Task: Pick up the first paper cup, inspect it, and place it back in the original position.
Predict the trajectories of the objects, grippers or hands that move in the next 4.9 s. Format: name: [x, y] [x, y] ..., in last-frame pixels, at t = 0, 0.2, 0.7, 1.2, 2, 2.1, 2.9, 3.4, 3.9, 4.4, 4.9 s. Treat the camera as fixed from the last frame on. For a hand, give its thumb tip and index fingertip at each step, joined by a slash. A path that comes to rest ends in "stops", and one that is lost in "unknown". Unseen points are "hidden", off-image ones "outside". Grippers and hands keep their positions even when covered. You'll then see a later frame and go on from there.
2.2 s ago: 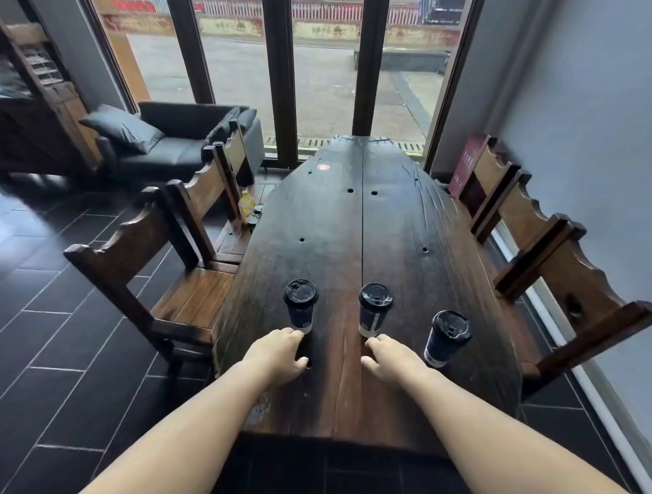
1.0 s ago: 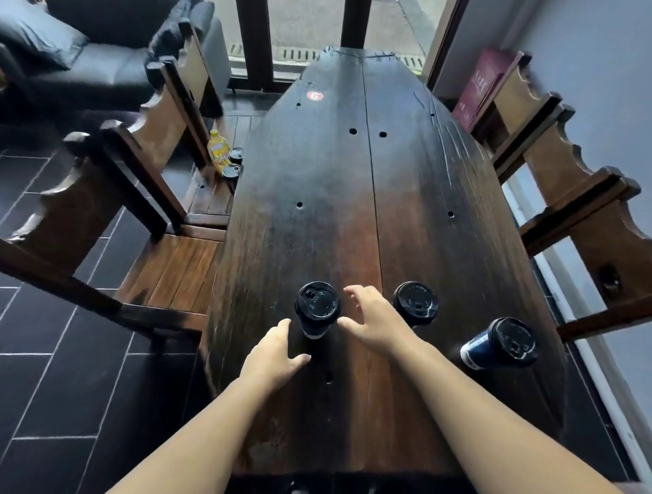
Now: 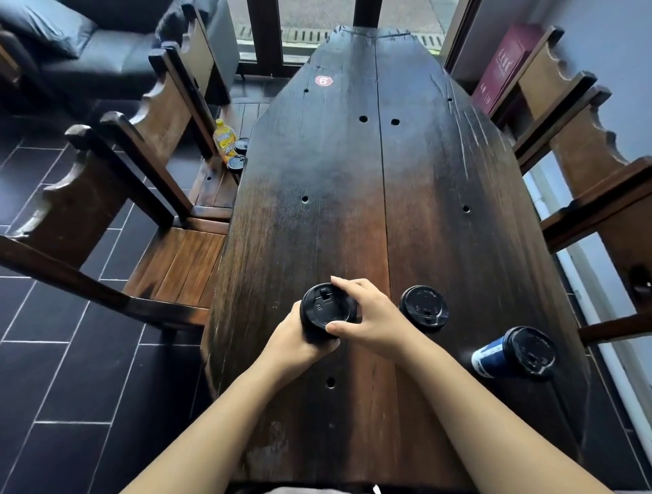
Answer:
blue paper cup with black lid: [325, 315] [332, 334] [344, 349] [334, 349] [326, 314] [325, 308] [322, 319] [316, 326] [316, 318] [318, 321] [315, 335]
left hand: [339, 342]/[326, 303] [335, 347]/[335, 306] [347, 347]/[346, 301] [337, 346]/[339, 304] [324, 341]/[325, 290] [322, 334]/[322, 284] [324, 332]/[322, 299] [325, 333]/[318, 315] [323, 335]/[318, 309] [320, 327]/[314, 299] [306, 326]/[313, 296]
right hand: [327, 326]/[332, 276] [331, 319]/[336, 275] [350, 272]/[341, 269] [334, 262]/[323, 269] [322, 296]/[327, 275] [319, 296]/[327, 272] [289, 278]/[311, 283] [305, 285]/[314, 288] [303, 283]/[312, 288] [316, 243]/[313, 245] [318, 250]/[308, 256]

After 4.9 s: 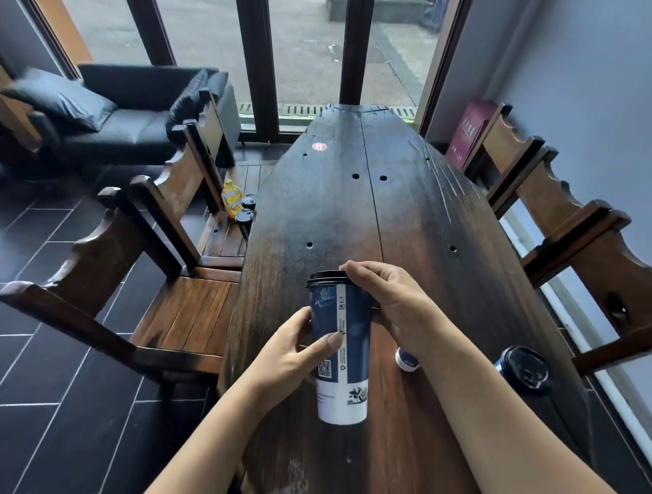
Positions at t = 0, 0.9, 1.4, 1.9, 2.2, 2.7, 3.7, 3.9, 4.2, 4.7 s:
blue paper cup with black lid: [341, 347] [321, 313] [354, 324] [350, 341] [347, 333] [353, 334] [360, 335] [360, 332] [360, 335] [363, 338]
left hand: [340, 332]/[338, 314] [325, 311]/[314, 296] [268, 317]/[282, 333] [291, 324]/[316, 342] [297, 334]/[308, 323] [291, 320]/[315, 327] [304, 342]/[313, 314] [303, 343]/[309, 308] [290, 309]/[331, 329] [305, 333]/[322, 318]
right hand: [346, 271]/[335, 279] [360, 343]/[350, 331] [399, 329]/[398, 288] [389, 343]/[388, 293] [405, 325]/[396, 292] [401, 320]/[396, 300] [414, 309]/[405, 292] [410, 314]/[405, 297] [404, 326]/[398, 296] [417, 331]/[402, 295]

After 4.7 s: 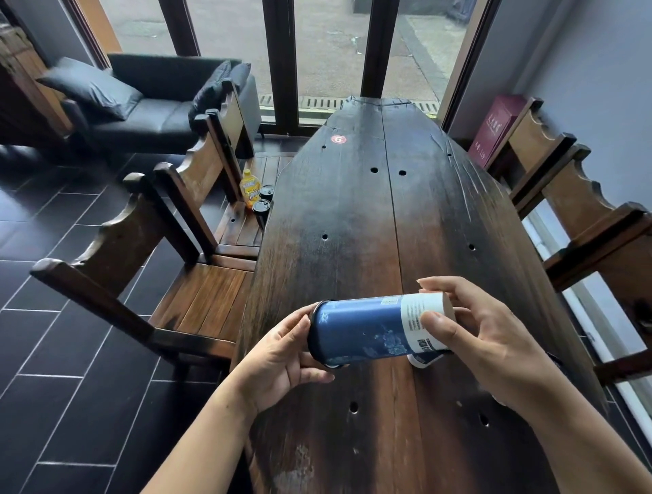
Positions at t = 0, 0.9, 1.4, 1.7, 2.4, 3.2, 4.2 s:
blue paper cup with black lid: [377, 328] [384, 333] [385, 329] [385, 330] [369, 321] [386, 299] [362, 312]
left hand: [319, 319]/[336, 307] [324, 299]/[353, 325] [330, 310]/[350, 312] [330, 319]/[348, 312] [332, 271]/[339, 263] [385, 295]/[371, 264] [361, 304]/[349, 272]
right hand: [433, 322]/[419, 287] [423, 332]/[420, 297] [434, 329]/[421, 287] [439, 325]/[424, 295] [402, 360]/[395, 326] [404, 320]/[400, 292] [365, 307]/[371, 293]

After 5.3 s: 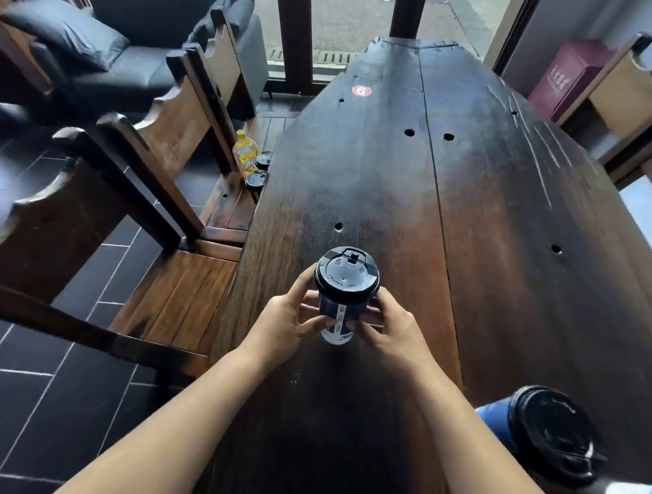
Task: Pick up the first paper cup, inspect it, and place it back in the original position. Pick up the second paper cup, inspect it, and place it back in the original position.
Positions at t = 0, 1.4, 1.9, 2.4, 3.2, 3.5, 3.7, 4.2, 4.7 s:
blue paper cup with black lid: [540, 433] [540, 433] [540, 433] [540, 433] [540, 433] [537, 432] [538, 432] outside outside
left hand: [333, 320]/[324, 261] [321, 350]/[314, 294] [312, 402]/[301, 353] [351, 442]/[344, 382] outside/[487, 408] [530, 480]/[516, 409] [544, 484]/[528, 416] outside/[562, 439] outside
right hand: [351, 322]/[355, 293] [352, 353]/[370, 307] [365, 402]/[389, 359] [426, 478]/[435, 433] [593, 493]/[612, 405] [555, 483]/[555, 378] [555, 477]/[554, 379] [598, 492]/[579, 390] outside

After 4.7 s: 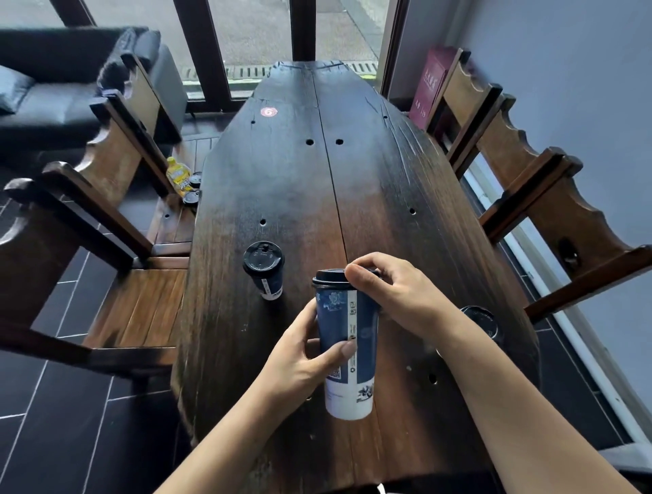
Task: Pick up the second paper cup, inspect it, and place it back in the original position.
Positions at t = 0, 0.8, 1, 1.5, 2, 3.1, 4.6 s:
blue paper cup with black lid: [347, 343] [335, 363] [337, 362] [337, 356] [323, 340] [314, 346] [315, 346]
left hand: [362, 341]/[345, 298] [342, 352]/[340, 310] [349, 351]/[342, 308] [348, 367]/[336, 319] [328, 366]/[324, 323] [323, 355]/[318, 327] [324, 360]/[317, 311]
right hand: [348, 268]/[347, 274] [338, 261]/[339, 285] [341, 261]/[341, 284] [325, 304]/[339, 282] [327, 324]/[331, 307] [299, 307]/[310, 320] [309, 296]/[317, 277]

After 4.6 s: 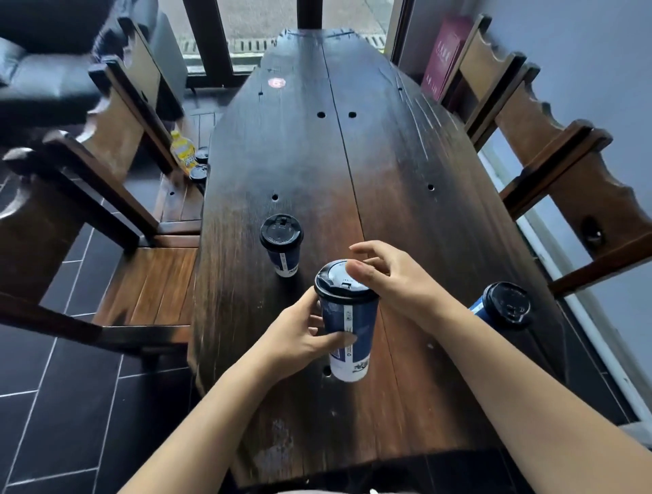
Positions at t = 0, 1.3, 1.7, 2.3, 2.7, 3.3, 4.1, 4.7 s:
blue paper cup with black lid: [347, 320] [336, 322] [322, 283] [328, 299] [322, 315] [326, 315] [316, 308] [334, 306]
left hand: [359, 334]/[349, 283] [337, 300]/[330, 276] [322, 274]/[311, 259] [235, 261]/[282, 281] [250, 275]/[283, 286] [250, 319]/[276, 282] [247, 299]/[282, 285] [256, 311]/[276, 274]
right hand: [347, 265]/[347, 248] [356, 303]/[340, 283] [360, 332]/[340, 316] [383, 300]/[380, 267] [379, 316]/[371, 265] [386, 296]/[373, 273] [386, 299]/[368, 248] [397, 289]/[386, 262]

